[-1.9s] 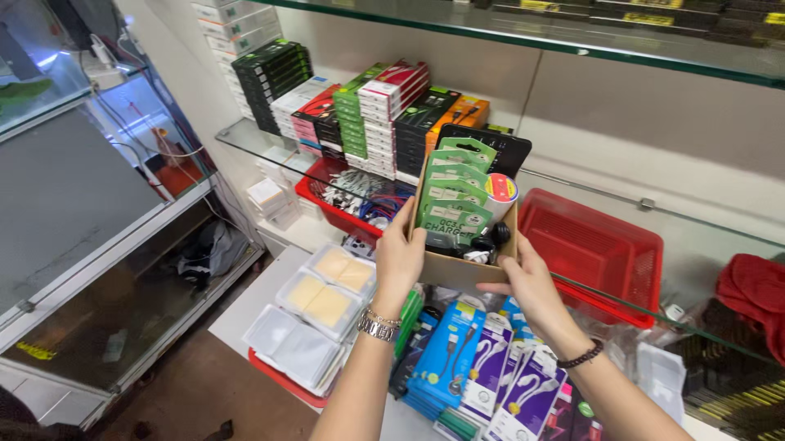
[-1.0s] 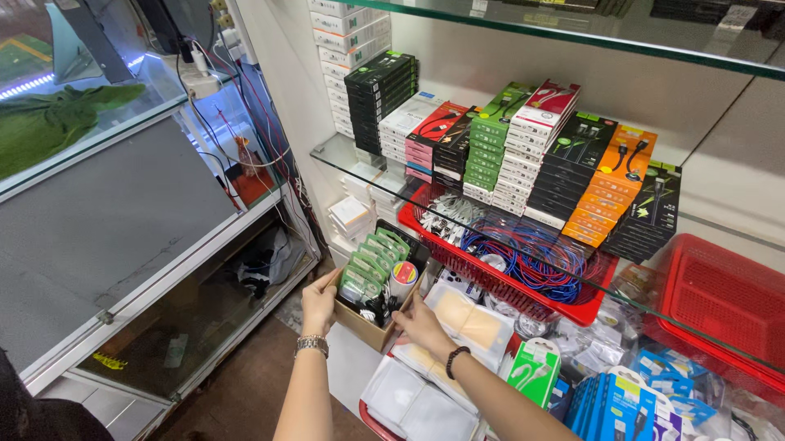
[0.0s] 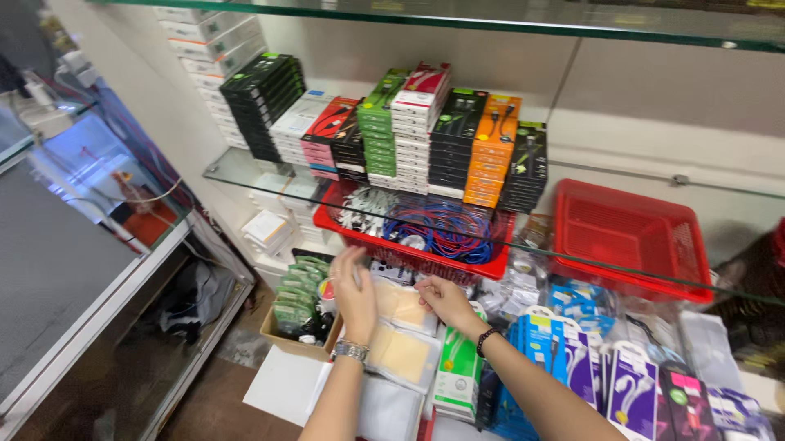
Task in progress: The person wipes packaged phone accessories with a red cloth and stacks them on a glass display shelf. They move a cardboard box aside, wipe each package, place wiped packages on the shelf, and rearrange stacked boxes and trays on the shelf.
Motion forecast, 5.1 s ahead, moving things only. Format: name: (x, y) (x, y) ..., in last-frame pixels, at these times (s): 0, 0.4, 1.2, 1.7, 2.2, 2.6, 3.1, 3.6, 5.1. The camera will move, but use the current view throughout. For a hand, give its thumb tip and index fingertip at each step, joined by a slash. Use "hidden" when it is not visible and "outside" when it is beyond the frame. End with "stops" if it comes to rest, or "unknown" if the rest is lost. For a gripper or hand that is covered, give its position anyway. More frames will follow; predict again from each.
red cloth: outside outside outside outside outside (696, 286) (725, 270) (663, 282) outside
purple and white charger package: (736, 416) (736, 416) outside outside (773, 334) (741, 347) (779, 361) (668, 311) (624, 296)
left hand: (360, 266)/(359, 251) (546, 302)/(554, 298) (685, 384)/(683, 378) (717, 353)/(728, 366) (626, 276)/(680, 295) (634, 283)/(656, 293) (675, 301)/(705, 329) (596, 270)/(602, 261) (569, 243)/(579, 257)
right hand: (418, 288)/(414, 287) (581, 297)/(576, 290) outside/(745, 423) (740, 386)/(755, 353) (762, 283)/outside (687, 298)/(708, 268) (695, 271)/(698, 257) (665, 318)/(679, 279) (763, 278)/outside

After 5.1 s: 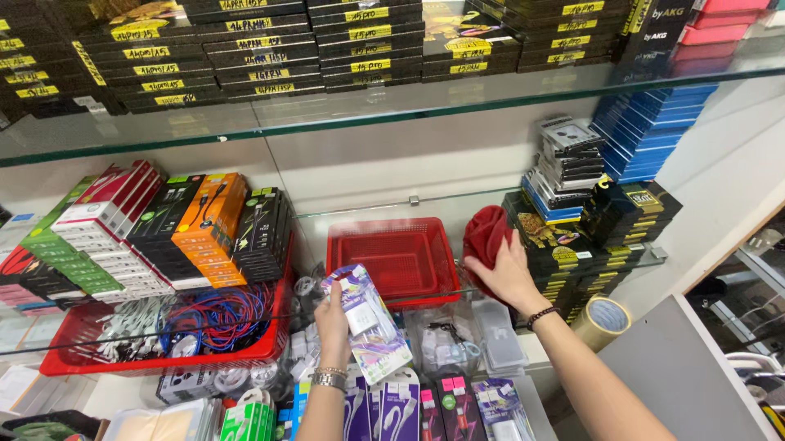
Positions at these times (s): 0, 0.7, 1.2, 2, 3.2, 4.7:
red cloth: (486, 240) (386, 237) (352, 232) (471, 235) (444, 255) (534, 362)
purple and white charger package: (367, 323) (384, 309) (341, 317) (349, 322) (441, 219) (441, 219)
left hand: (334, 284)/(351, 292) (358, 269)/(352, 257) (307, 279)/(304, 268) (314, 287)/(312, 275) (420, 272)/(417, 255) (499, 356)/(501, 361)
right hand: (472, 260)/(497, 228) (396, 258)/(382, 241) (354, 247)/(350, 229) (449, 257)/(449, 250) (449, 266)/(447, 244) (539, 343)/(523, 344)

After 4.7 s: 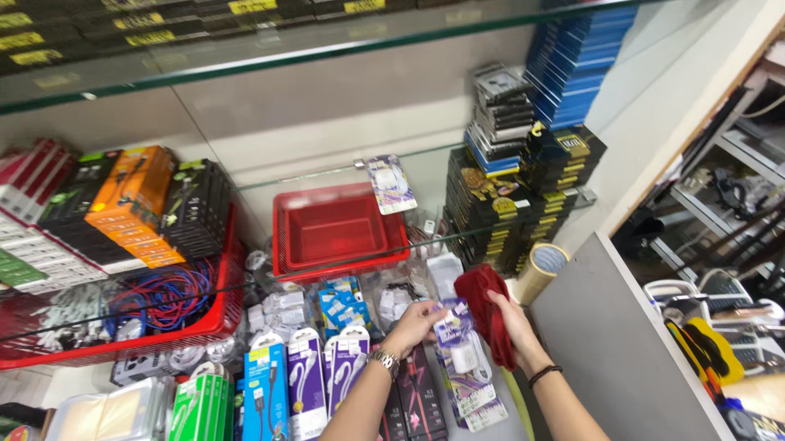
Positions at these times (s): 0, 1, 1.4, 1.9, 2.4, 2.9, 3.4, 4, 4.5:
red cloth: (486, 309) (308, 284) (278, 293) (355, 323) (353, 325) (303, 364) (336, 340) stops
purple and white charger package: (461, 349) (354, 335) (328, 328) (295, 319) (319, 315) (269, 291) (371, 200) (384, 177) (384, 172)
purple and white charger package: (480, 404) (480, 404) (480, 404) (480, 404) (480, 404) (480, 404) (480, 404) (480, 404) (466, 376)
left hand: (451, 307)/(455, 311) (313, 282)/(335, 270) (274, 272)/(308, 253) (228, 306)/(275, 281) (300, 279)/(293, 270) (235, 263)/(238, 255) (349, 192)/(348, 187) (371, 220)/(369, 202) (439, 308)/(438, 309)
right hand: (487, 291)/(474, 293) (332, 299)/(330, 279) (316, 312)/(304, 283) (369, 320)/(360, 301) (340, 296)/(327, 309) (314, 374)/(312, 330) (372, 239)/(388, 184) (386, 189)/(406, 155) (448, 359)/(473, 323)

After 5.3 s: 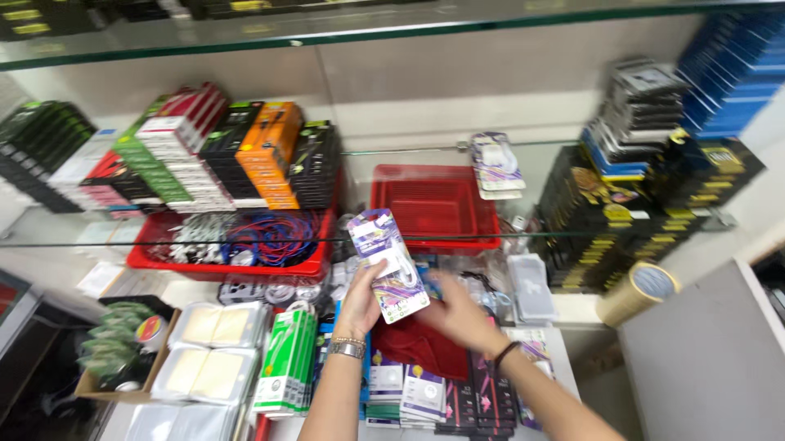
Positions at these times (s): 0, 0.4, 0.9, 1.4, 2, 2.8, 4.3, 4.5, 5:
red cloth: (420, 342) (399, 278) (390, 233) (441, 250) (424, 267) (420, 305) (443, 340) stops
purple and white charger package: (388, 265) (345, 265) (377, 256) (374, 264) (388, 255) (375, 247) (497, 155) stops
purple and white charger package: (532, 367) (532, 367) (532, 367) (532, 367) (532, 367) (532, 367) (532, 367) (532, 367) (550, 370)
left hand: (383, 262)/(391, 249) (329, 256)/(354, 248) (374, 254)/(391, 243) (376, 258)/(383, 252) (392, 252)/(371, 248) (382, 242)/(364, 236) (461, 221)/(459, 207) (506, 292)/(506, 288) (493, 311)/(496, 310)
right hand: (425, 308)/(436, 273) (409, 277)/(414, 256) (399, 234)/(406, 211) (445, 248)/(446, 225) (422, 228)/(401, 230) (422, 259)/(411, 263) (517, 206)/(512, 210) (515, 304)/(527, 322) (506, 355)/(540, 329)

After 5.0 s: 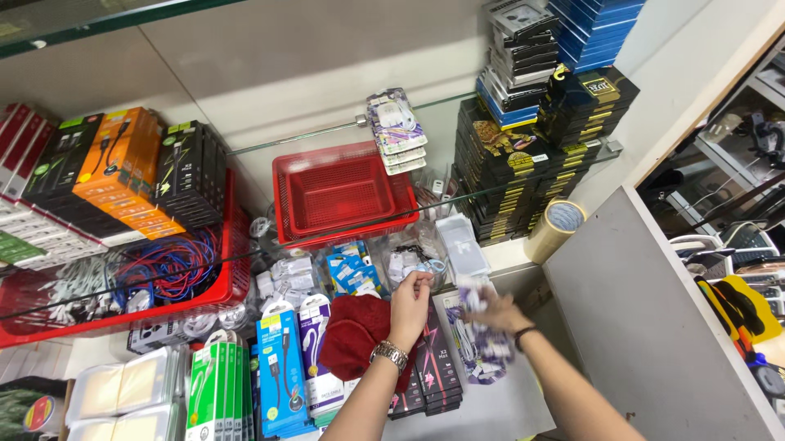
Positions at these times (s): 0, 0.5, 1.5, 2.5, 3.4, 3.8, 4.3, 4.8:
red cloth: (358, 338) (358, 338) (346, 215) (297, 309) (380, 331) stops
purple and white charger package: (483, 325) (315, 281) (296, 281) (259, 289) (340, 208) (375, 120) (383, 114) (380, 112)
left hand: (427, 278)/(430, 277) (274, 263)/(319, 237) (319, 271)/(322, 254) (243, 273)/(271, 255) (330, 186)/(324, 185) (369, 111)/(369, 107) (363, 128)/(355, 131) (437, 249)/(447, 250)
right hand: (450, 316)/(477, 281) (390, 262)/(383, 239) (336, 200)/(335, 193) (298, 309)/(281, 285) (375, 255)/(391, 239) (375, 164)/(394, 104) (376, 145)/(407, 91) (447, 295)/(474, 289)

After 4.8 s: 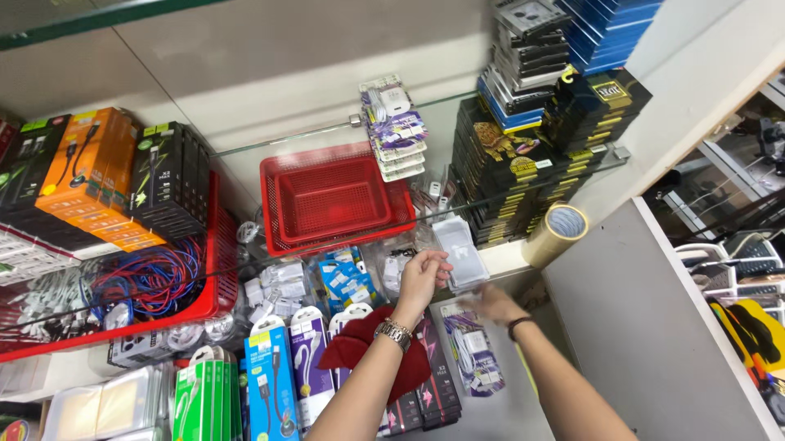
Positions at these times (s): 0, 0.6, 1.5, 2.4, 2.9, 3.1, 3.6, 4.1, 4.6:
red cloth: (374, 352) (374, 352) (374, 352) (374, 352) (362, 349) (357, 292) (361, 270) (304, 256) (366, 345)
purple and white charger package: (472, 349) (432, 284) (295, 271) (268, 279) (277, 310) (247, 335) (285, 318) (304, 331) (275, 300)
left hand: (437, 253)/(447, 255) (414, 275)/(422, 270) (290, 273)/(303, 266) (265, 273)/(270, 256) (266, 291)/(269, 279) (242, 316)/(255, 298) (275, 301)/(286, 284) (314, 301)/(317, 287) (271, 271)/(267, 263)
right hand: (447, 300)/(474, 292) (433, 265)/(436, 231) (324, 227)/(317, 225) (306, 251)/(299, 249) (373, 360)/(349, 324) (351, 289)/(344, 259) (343, 268)/(340, 250) (304, 248)/(313, 215) (340, 310)/(342, 268)

